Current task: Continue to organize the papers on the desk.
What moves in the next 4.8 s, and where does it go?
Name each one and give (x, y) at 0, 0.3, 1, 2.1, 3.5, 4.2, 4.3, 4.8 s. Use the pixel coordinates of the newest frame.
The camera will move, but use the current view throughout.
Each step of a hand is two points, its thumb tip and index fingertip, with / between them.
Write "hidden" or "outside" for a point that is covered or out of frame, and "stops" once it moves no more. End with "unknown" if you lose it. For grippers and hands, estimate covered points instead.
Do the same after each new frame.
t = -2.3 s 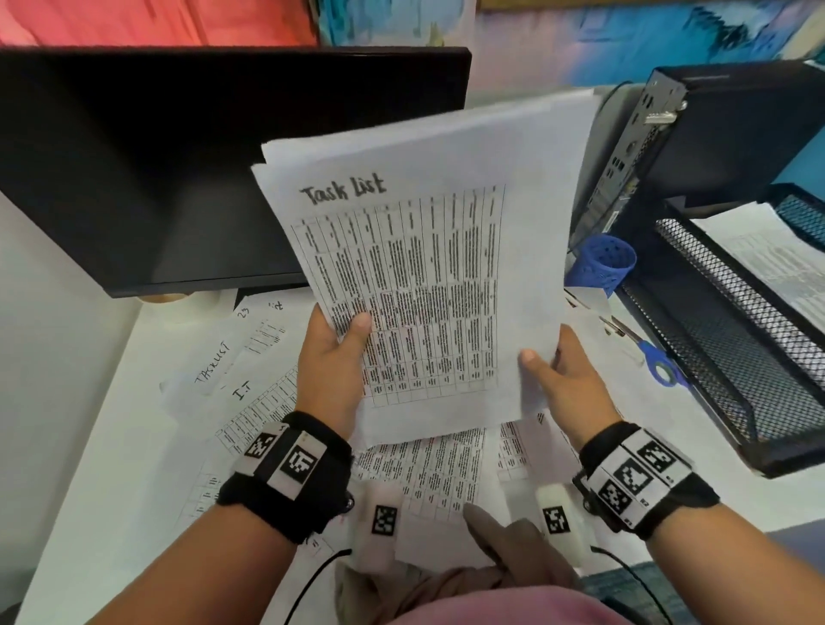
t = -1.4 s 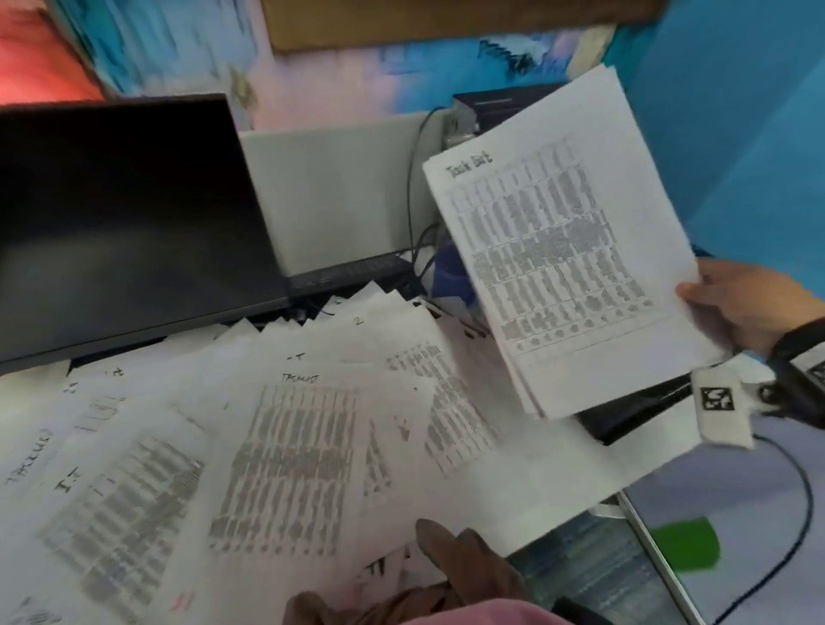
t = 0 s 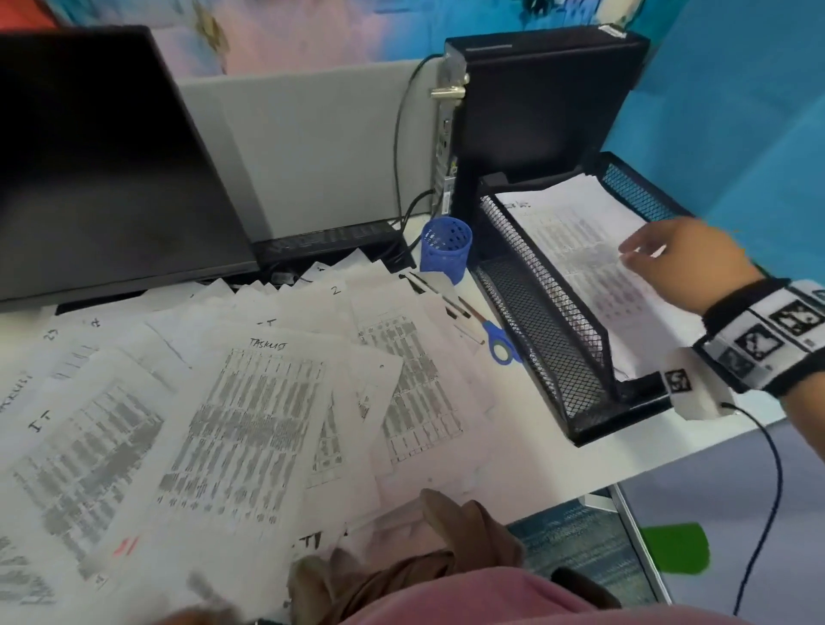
paper stack headed "IT LOGS": (245, 438) (245, 438) (235, 449) (160, 516) (75, 588) (61, 591) (91, 578) (107, 468)

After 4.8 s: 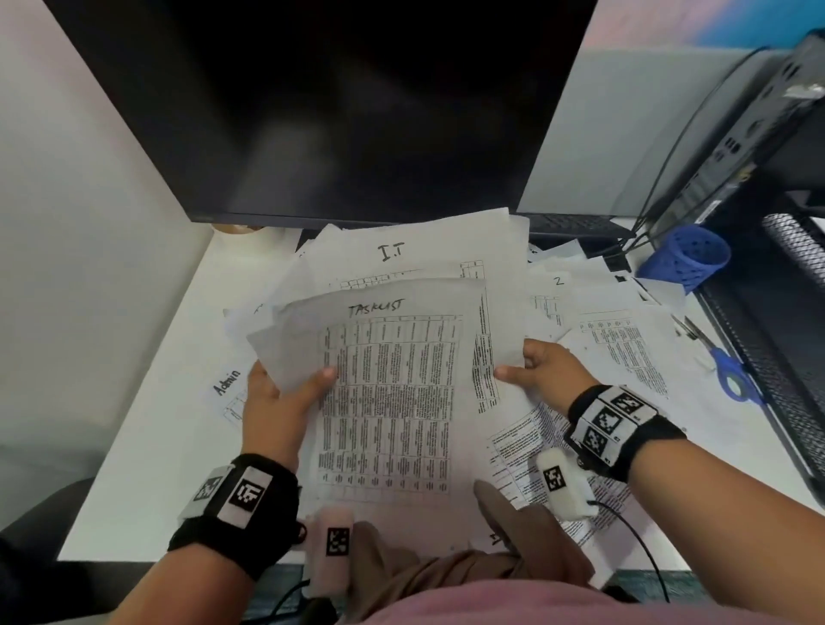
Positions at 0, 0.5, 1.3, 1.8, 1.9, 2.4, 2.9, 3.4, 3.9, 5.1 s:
paper stack headed "IT LOGS": (393, 387) (410, 382) (401, 366) (365, 366) (357, 359) (422, 390) (436, 428) (443, 467) (411, 405) (439, 348)
left hand: (332, 370)/(297, 347) (343, 359)/(335, 343) (344, 347)/(331, 339) (303, 347)/(285, 323) (300, 351)/(292, 331) (354, 346)/(372, 334) (388, 401)/(382, 392) (383, 429)/(390, 417) (365, 368)/(361, 375) (385, 315)/(376, 296)
right hand: (497, 369)/(503, 369) (519, 378)/(514, 365) (490, 410)/(484, 382) (576, 337)/(576, 331) (573, 314)/(579, 310) (494, 336)/(504, 308) (544, 365)/(539, 342) (555, 367)/(578, 359) (601, 330)/(595, 335) (592, 304)/(583, 299)

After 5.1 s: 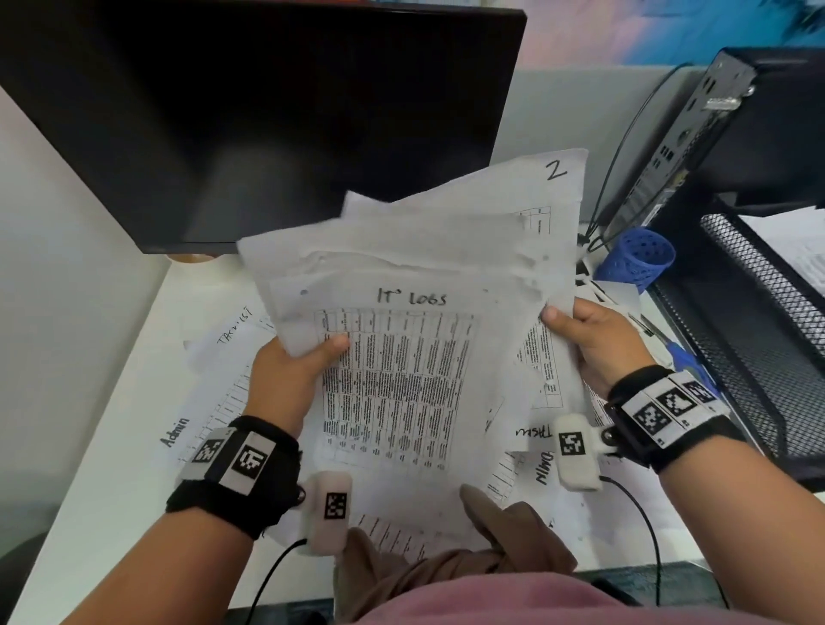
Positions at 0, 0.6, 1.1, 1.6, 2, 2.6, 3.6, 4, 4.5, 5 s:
paper stack headed "IT LOGS": (402, 367) (410, 362) (383, 349) (382, 364) (390, 367) (425, 367) (458, 268) (454, 277) (454, 288) (437, 279)
left hand: (346, 338)/(336, 320) (350, 328)/(343, 311) (319, 332)/(309, 315) (319, 335)/(315, 317) (323, 333)/(319, 315) (363, 335)/(355, 316) (388, 276)/(324, 218) (382, 274)/(380, 261) (428, 325)/(383, 268) (389, 294)/(365, 258)
right hand: (545, 314)/(537, 309) (502, 349)/(493, 333) (512, 367)/(511, 356) (568, 287)/(558, 298) (598, 212)/(603, 222) (559, 232)/(553, 219) (543, 291)/(540, 248) (546, 281)/(543, 252) (552, 243)/(568, 204) (574, 156)/(590, 96)

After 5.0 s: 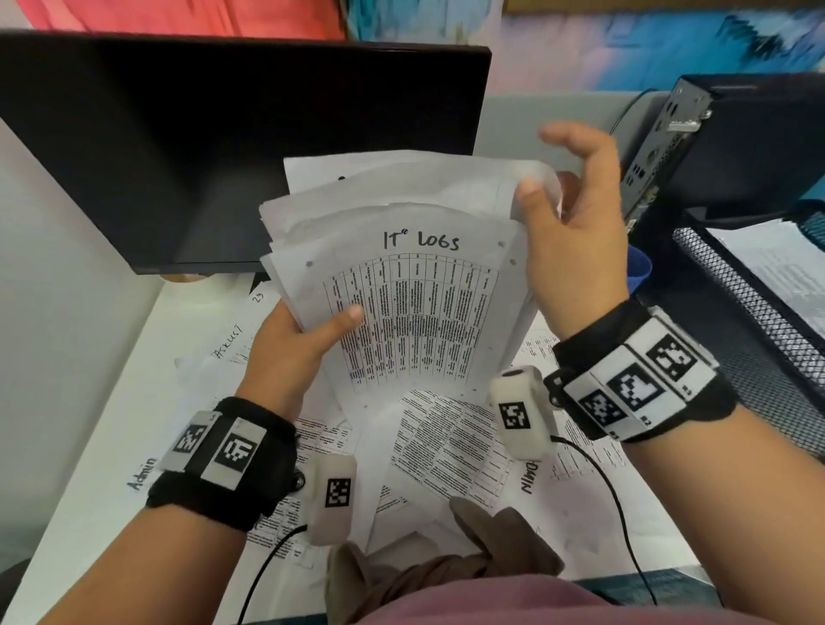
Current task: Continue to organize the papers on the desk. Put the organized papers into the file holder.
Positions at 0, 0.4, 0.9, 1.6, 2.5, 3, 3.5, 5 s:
paper stack headed "IT LOGS": (410, 294) (406, 301) (420, 297) (436, 318) (437, 305) (441, 317) (449, 321) hidden
left hand: (366, 309)/(346, 275) (363, 308)/(343, 281) (378, 305)/(352, 276) (392, 302)/(371, 270) (371, 323)/(352, 293) (391, 352)/(381, 338) (398, 334)/(385, 297) unknown
right hand: (529, 180)/(538, 126) (460, 227)/(478, 161) (503, 272)/(514, 234) (508, 282)/(529, 240) (488, 339)/(491, 314) (492, 362)/(495, 330) (528, 383)/(527, 344) unknown

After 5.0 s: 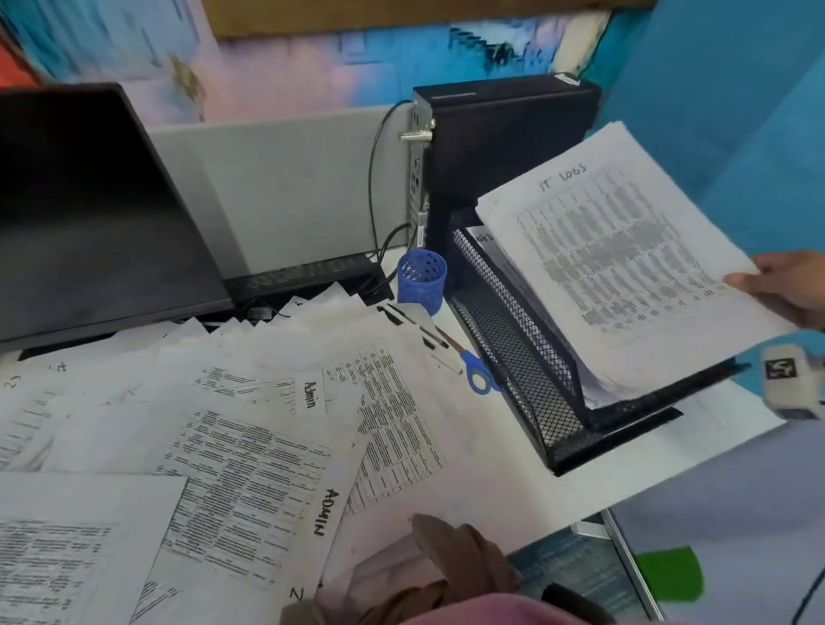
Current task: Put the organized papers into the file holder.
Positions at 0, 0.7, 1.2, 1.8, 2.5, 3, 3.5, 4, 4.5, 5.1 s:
paper stack headed "Admin": (71, 552) (71, 552) (71, 552) outside outside (117, 545) (137, 594) (161, 576) (154, 596) (154, 593)

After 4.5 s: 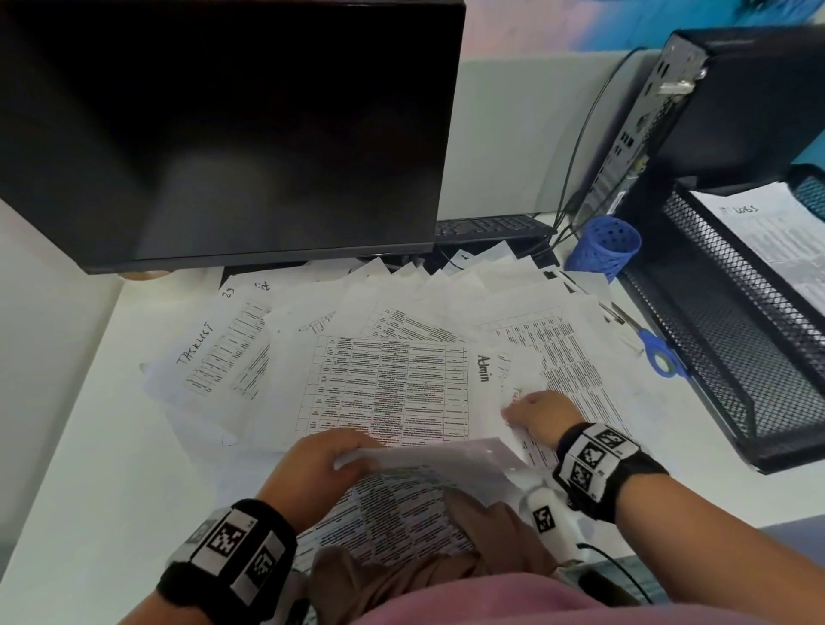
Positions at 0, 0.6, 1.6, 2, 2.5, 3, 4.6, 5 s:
paper stack headed "Admin": (406, 503) (399, 498) (391, 511) (403, 452) (398, 413) (398, 417) (428, 313) (487, 241)
left hand: (378, 457)/(383, 468) (366, 459)/(368, 464) (342, 455)/(346, 460) (390, 406)/(385, 409) (323, 373)/(327, 364) (349, 386)/(349, 353) (327, 318)/(338, 301) (380, 279)/(394, 242)
right hand: (506, 407)/(518, 427) (502, 393)/(521, 427) (500, 376)/(497, 353) (486, 369)/(478, 367) (574, 319)/(522, 323) (455, 390)/(465, 375) (502, 339)/(498, 317) (578, 364)/(567, 333)

